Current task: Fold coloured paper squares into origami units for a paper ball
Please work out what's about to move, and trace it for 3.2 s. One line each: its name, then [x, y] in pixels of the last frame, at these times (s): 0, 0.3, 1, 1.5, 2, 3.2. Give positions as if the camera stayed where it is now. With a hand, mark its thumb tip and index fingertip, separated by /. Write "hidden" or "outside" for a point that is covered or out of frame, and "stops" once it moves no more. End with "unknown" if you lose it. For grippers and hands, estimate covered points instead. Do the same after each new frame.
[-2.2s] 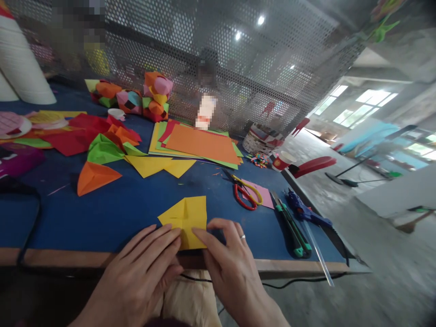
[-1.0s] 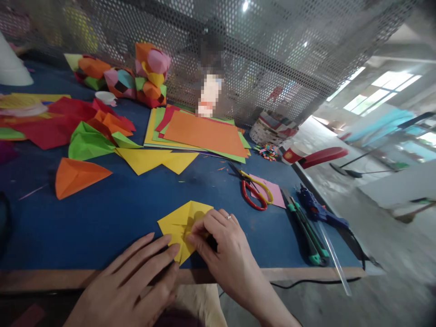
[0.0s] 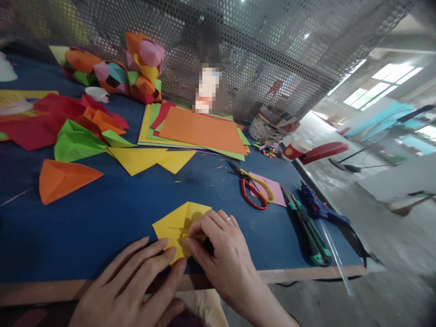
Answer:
yellow origami paper being folded: [179, 229] [181, 229] [183, 230] [186, 232] [187, 238] [184, 240]
left hand: [175, 291]/[185, 265] [173, 286]/[184, 262] [174, 285]/[185, 264] [174, 291]/[180, 266] [186, 295]/[187, 252] [156, 297]/[178, 279]
right hand: [186, 236]/[191, 241] [182, 241]/[194, 226] [210, 213]/[204, 199] [215, 214]/[203, 211] [212, 267]/[195, 254] [193, 248]/[197, 256]

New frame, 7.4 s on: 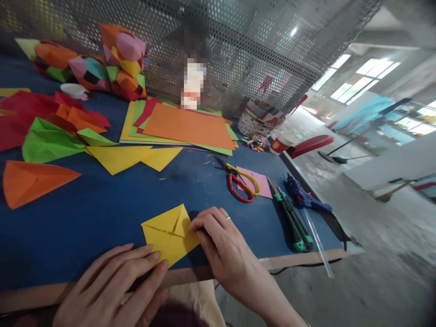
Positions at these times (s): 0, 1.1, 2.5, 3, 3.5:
yellow origami paper being folded: [170, 235] [168, 241] [145, 264] [150, 260] [149, 259]
red and white paper cup: [280, 145] [280, 145] [280, 145] [284, 143] [289, 141]
right hand: [201, 229]/[190, 235] [186, 237]/[180, 228] unknown

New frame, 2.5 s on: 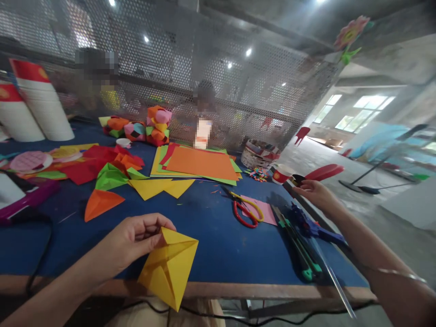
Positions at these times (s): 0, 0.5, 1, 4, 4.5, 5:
yellow origami paper being folded: [169, 266] [172, 266] [171, 265] [159, 250] stops
red and white paper cup: [281, 175] [281, 174] [282, 173] [263, 211] [275, 183] [274, 183]
left hand: [171, 236]/[172, 234] [170, 237]/[172, 237] [169, 238]/[170, 237] [160, 229]/[157, 221] unknown

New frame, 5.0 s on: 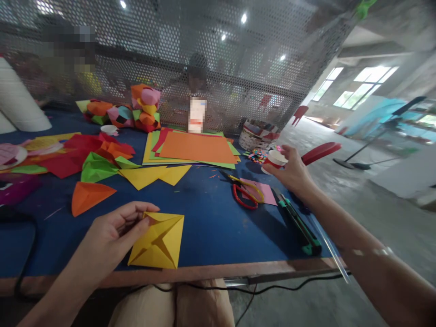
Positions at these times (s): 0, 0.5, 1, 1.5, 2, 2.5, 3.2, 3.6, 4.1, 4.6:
yellow origami paper being folded: [158, 240] [163, 246] [168, 237] [169, 238] [164, 241] [164, 240] [163, 245] [169, 246] [175, 241] [182, 225]
left hand: [151, 216]/[155, 211] [164, 221]/[166, 216] [164, 217]/[166, 215] [163, 247]/[173, 233] [155, 243]/[145, 243] [136, 235]/[139, 247] [121, 252]/[137, 262] [123, 255]/[139, 265] [134, 243]/[140, 223] [162, 224]/[155, 234]
right hand: [260, 166]/[272, 149] [198, 247]/[168, 243] [182, 259]/[173, 254] [181, 261]/[171, 257] [179, 261]/[171, 256] [182, 260]/[171, 257] [170, 267]/[176, 239] [191, 245]/[200, 207] [180, 249]/[176, 242] [185, 227]/[182, 226]

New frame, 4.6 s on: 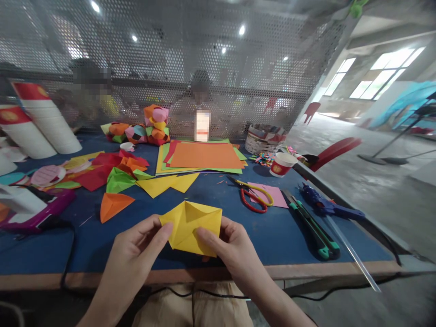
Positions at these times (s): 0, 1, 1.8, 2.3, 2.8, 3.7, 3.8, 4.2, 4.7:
yellow origami paper being folded: [193, 227] [204, 230] [199, 233] [195, 228] [190, 228] [183, 242] [183, 244] [185, 232] [185, 227]
left hand: [175, 226]/[170, 236] [177, 239]/[190, 228] [181, 232]/[191, 226] [179, 227]/[187, 230] [178, 229]/[182, 225] [179, 230]/[187, 210] [178, 231]/[185, 227] [175, 225]/[171, 225] [192, 230]/[187, 222]
right hand: [194, 227]/[193, 229] [197, 228]/[197, 225] [197, 233]/[192, 229] [196, 231]/[197, 231] [198, 236]/[188, 242] [195, 250]/[194, 263] [196, 246]/[192, 257] [182, 241]/[180, 229] [192, 229]/[186, 227]

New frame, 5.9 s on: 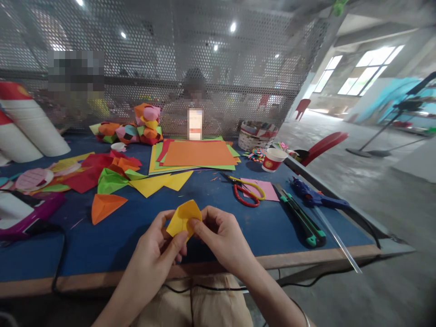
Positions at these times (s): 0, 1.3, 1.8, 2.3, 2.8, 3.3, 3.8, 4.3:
yellow origami paper being folded: [183, 221] [179, 228] [189, 222] [189, 229] stops
left hand: [188, 227]/[184, 219] [184, 224]/[182, 231] [169, 241]/[186, 230] [179, 242]/[195, 243] [183, 229]/[187, 227] [182, 226]/[181, 230] [173, 239]/[187, 227] [171, 244]/[186, 228]
right hand: [190, 221]/[196, 232] [190, 225]/[192, 241] [198, 221]/[203, 238] [208, 236]/[201, 225] [197, 232]/[199, 242] [199, 228]/[200, 237] [199, 232]/[189, 228] [202, 235]/[190, 228]

